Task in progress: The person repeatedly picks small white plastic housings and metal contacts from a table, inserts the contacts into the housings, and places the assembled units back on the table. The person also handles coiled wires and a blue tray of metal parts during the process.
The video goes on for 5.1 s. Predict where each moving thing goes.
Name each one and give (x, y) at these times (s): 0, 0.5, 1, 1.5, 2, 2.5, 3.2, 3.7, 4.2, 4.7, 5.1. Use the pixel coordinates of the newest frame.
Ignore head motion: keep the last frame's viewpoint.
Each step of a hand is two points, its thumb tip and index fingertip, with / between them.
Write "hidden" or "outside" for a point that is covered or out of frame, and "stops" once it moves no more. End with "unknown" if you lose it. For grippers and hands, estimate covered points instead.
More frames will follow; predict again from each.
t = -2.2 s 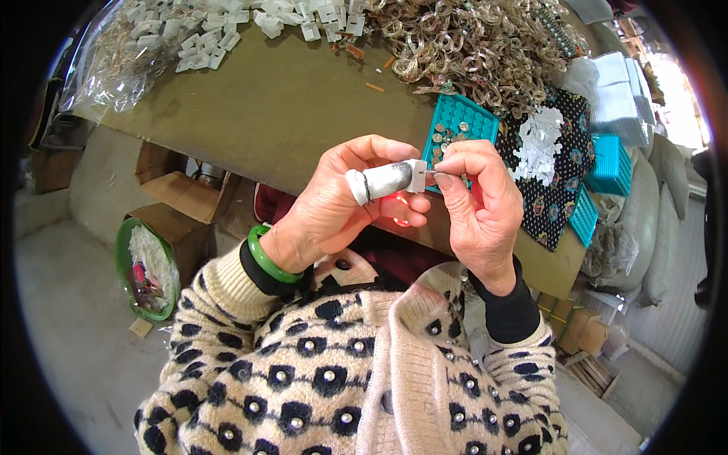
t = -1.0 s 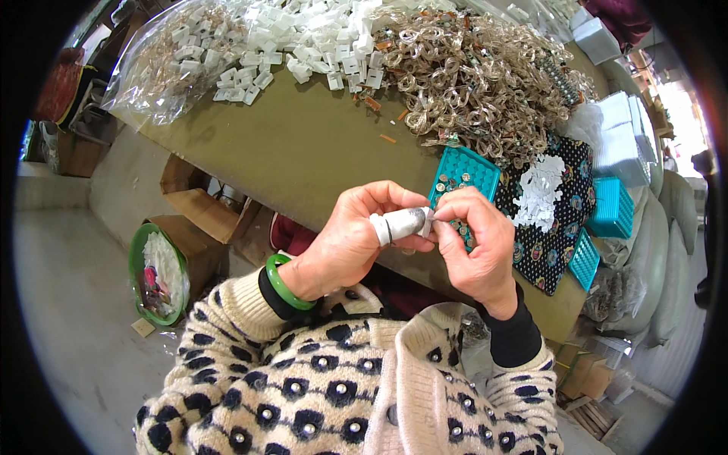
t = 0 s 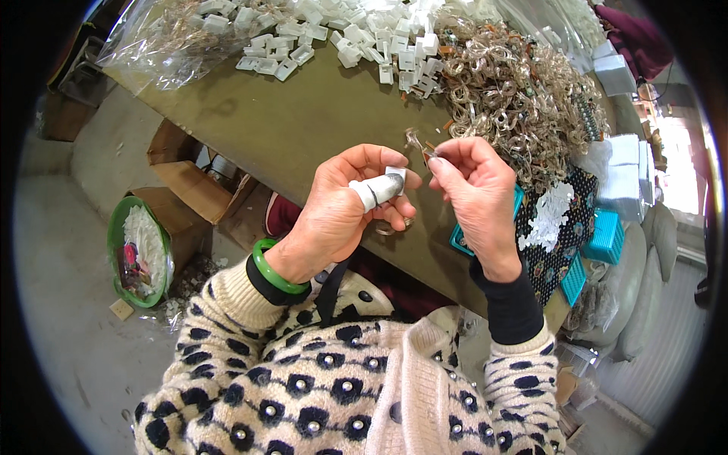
white plastic housing with wire: (396, 179) (387, 188) (386, 185) (395, 190) (406, 232) (397, 220) (418, 235) (399, 232) hidden hidden hidden
coiled wire with metal contact board: (419, 143) (424, 173) (433, 192) (439, 192) (441, 213) (430, 202) (446, 211) (435, 208) (423, 205) (405, 209) (409, 210)
white hinged plastic housing: hidden hidden hidden hidden hidden hidden hidden hidden hidden (351, 137) (375, 144)
left hand: (394, 173)/(403, 162) (416, 192)/(422, 174) (409, 190)/(421, 175) (420, 193)/(424, 182) (416, 199)/(429, 200) (405, 183)/(416, 194) (426, 199)/(438, 204) (421, 199)/(430, 210) (266, 79)/(277, 62) (314, 81)/(319, 61) (348, 152)/(353, 135)
right hand: (437, 159)/(439, 152) (442, 196)/(439, 181) (438, 191)/(439, 180) (436, 195)/(438, 188) (448, 207)/(449, 208) (434, 203)/(434, 200) (450, 218)/(455, 218) (434, 214)/(441, 208) (431, 207)/(430, 202) (414, 212)/(412, 207) (418, 213)/(414, 207)

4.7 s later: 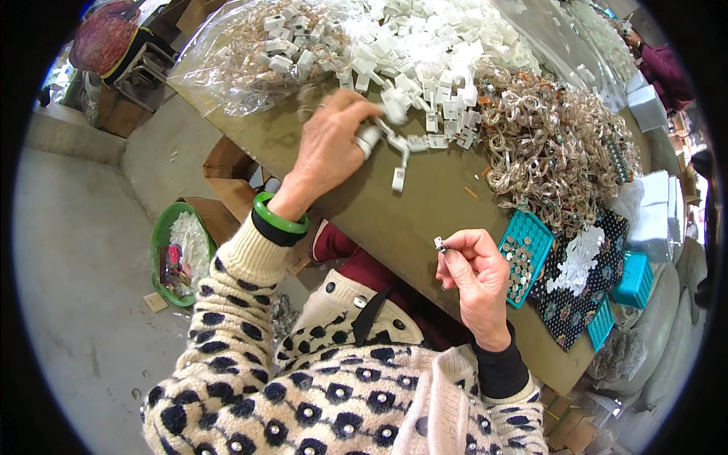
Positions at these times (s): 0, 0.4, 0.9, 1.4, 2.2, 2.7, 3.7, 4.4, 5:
coiled wire with metal contact board: (441, 247) (444, 248) (484, 245) (503, 254) (504, 287) (496, 275) hidden (468, 287) (461, 283)
white hinged plastic housing: (399, 179) (420, 186) (476, 220) (490, 235) (482, 221) (469, 222) (485, 253) (468, 242) (490, 243)
left hand: (368, 125)/(373, 107) (395, 192)/(401, 177) (460, 232)/(472, 213) (475, 247)/(487, 226) (476, 247)/(477, 222) (462, 232)/(468, 219) (475, 266)/(487, 248) (473, 251)/(470, 240) (479, 258)/(486, 236)
right hand: (449, 250)/(448, 245) (453, 251)/(450, 245) (489, 251)/(492, 242) (512, 257)/(512, 253) (490, 260)/(494, 253) (484, 253)/(488, 257) (480, 269)/(481, 247) (535, 241)/(537, 236) (523, 253)/(527, 250)

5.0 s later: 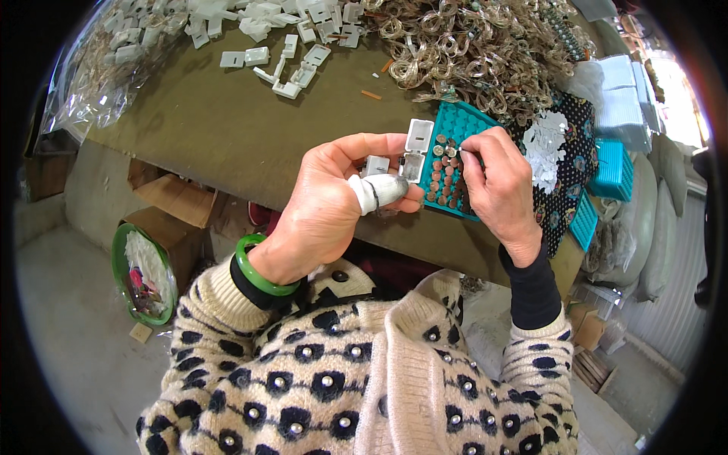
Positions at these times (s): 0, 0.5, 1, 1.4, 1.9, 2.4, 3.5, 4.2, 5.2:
coiled wire with metal contact board: (387, 212) hidden hidden hidden (413, 237) hidden (424, 215) (387, 239) (385, 242)
white hinged plastic housing: (415, 151) (422, 156) (434, 165) (436, 163) (402, 179) (416, 150) (432, 167) (421, 172) (407, 186)
left hand: (401, 174)/(406, 143) (416, 185)/(417, 151) (427, 192)/(429, 158) (428, 187)/(430, 159) (396, 179)/(395, 175) (393, 152)/(412, 144) (407, 177)/(416, 161) (390, 172)/(406, 162) (390, 172)/(388, 177)
right hand: (467, 155)/(470, 150) (435, 176)/(436, 161) (447, 177)/(452, 166) (441, 180)/(444, 171) (476, 159)/(477, 146) (475, 153)/(478, 145) (433, 186)/(440, 163) (440, 155)/(438, 133) (389, 188)/(396, 159)

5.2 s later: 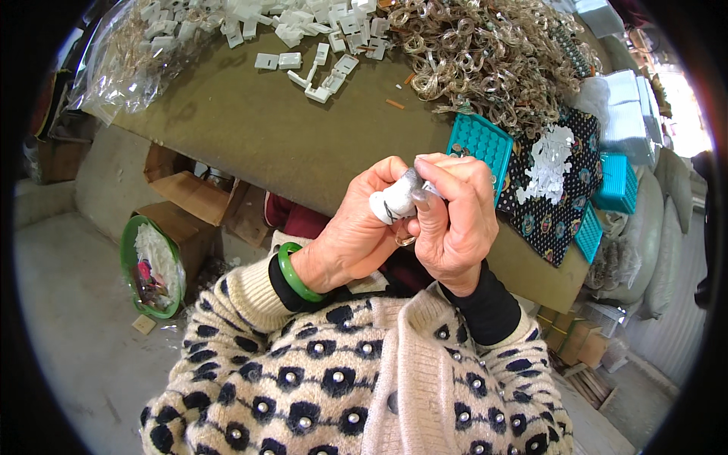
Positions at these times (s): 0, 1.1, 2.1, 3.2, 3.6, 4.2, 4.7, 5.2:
coiled wire with metal contact board: (404, 238) (440, 236) (430, 238) hidden hidden (383, 216) (384, 204) (384, 192)
white hinged plastic housing: (425, 187) (455, 191) (449, 197) (443, 196) (434, 199) (380, 166) (383, 170) (385, 173)
coiled wire with metal contact board: hidden hidden hidden hidden hidden (447, 65) (487, 108) (523, 106)
left hand: (410, 173)/(408, 178) (445, 193)/(446, 169) (439, 193)/(443, 172) (429, 183)/(439, 172) (423, 184)/(426, 174) (387, 158)/(398, 152) (382, 138)/(397, 131) (396, 141)/(409, 126)
right hand: (409, 187)/(417, 160) (601, 441)/(603, 433) (539, 171)/(539, 172) (453, 189)/(460, 188) (443, 189)/(446, 187) (445, 64)/(460, 78) (495, 109)/(491, 92) (512, 104)/(515, 87)

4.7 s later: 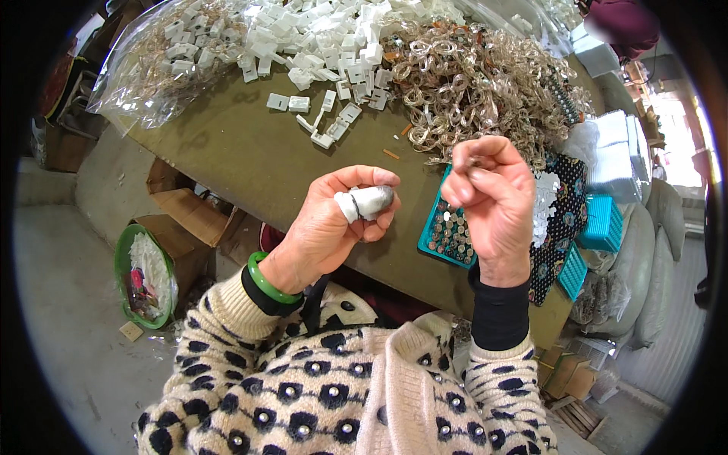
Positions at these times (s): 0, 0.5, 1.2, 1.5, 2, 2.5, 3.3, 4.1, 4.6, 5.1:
coiled wire with metal contact board: (376, 247) (377, 236) hidden hidden hidden hidden hidden (339, 173) (328, 176) (326, 176)
white hinged plastic housing: (376, 216) (378, 219) (405, 203) (405, 199) (382, 208) (369, 198) (375, 190) (380, 198) (371, 201) (367, 200)
coiled wire with metal contact board: (473, 164) (510, 158) (455, 152) (437, 172) (414, 175) (395, 177) (427, 189) (428, 186) (412, 186) (410, 187)
left hand: (377, 187)/(391, 181) (390, 191)/(403, 176) (420, 173)/(433, 163) (420, 163)/(430, 159) (402, 174)/(414, 171) (404, 204)/(398, 184) (418, 204)/(419, 187) (413, 204)/(413, 190) (405, 206)/(401, 190) (401, 208)/(397, 192)
right hand: (481, 165)/(478, 149) (499, 156)/(503, 139) (463, 184)/(456, 179) (454, 186)/(445, 185) (434, 180)/(424, 155) (403, 190)/(402, 168) (437, 189)/(433, 168) (437, 194)/(443, 173) (420, 200)/(424, 186) (421, 192)/(422, 174)

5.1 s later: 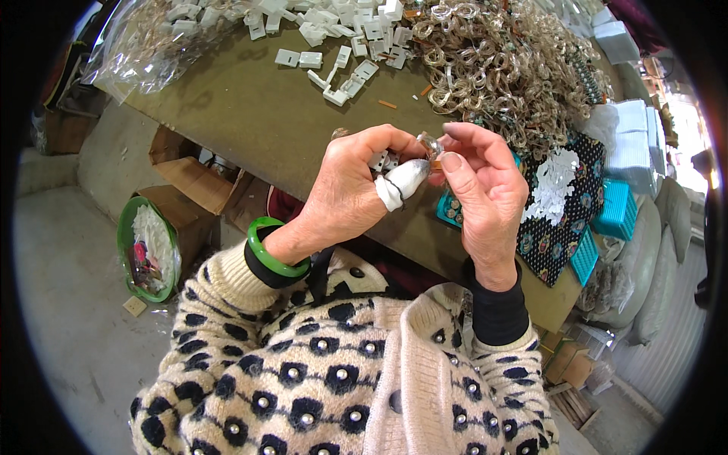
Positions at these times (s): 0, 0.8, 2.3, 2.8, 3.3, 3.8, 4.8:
coiled wire with metal contact board: (339, 134) (342, 140) (345, 117) hidden hidden hidden hidden
white hinged plastic housing: (383, 162) (384, 172) (398, 155) (411, 202) (424, 253) (448, 283) hidden
coiled wire with metal contact board: (431, 149) (434, 180) (458, 156) (453, 180) (453, 230) (474, 250) (404, 229)
white hinged plastic housing: hidden hidden (347, 93) (347, 93) (347, 93) (347, 93) (332, 102)
small green contact board: hidden (379, 126) (400, 97) stops
left hand: (421, 171)/(416, 154) (418, 186)/(420, 164) (439, 168)/(447, 143) (433, 187)/(435, 165) (440, 219)/(445, 217) (454, 224)/(473, 239) (322, 104)/(329, 91)
right hand: (444, 154)/(444, 136) (448, 158)/(435, 156) (467, 168)/(466, 151) (462, 195)/(461, 180) (455, 234)/(462, 229) (479, 249)/(484, 258) (417, 185)/(419, 176)

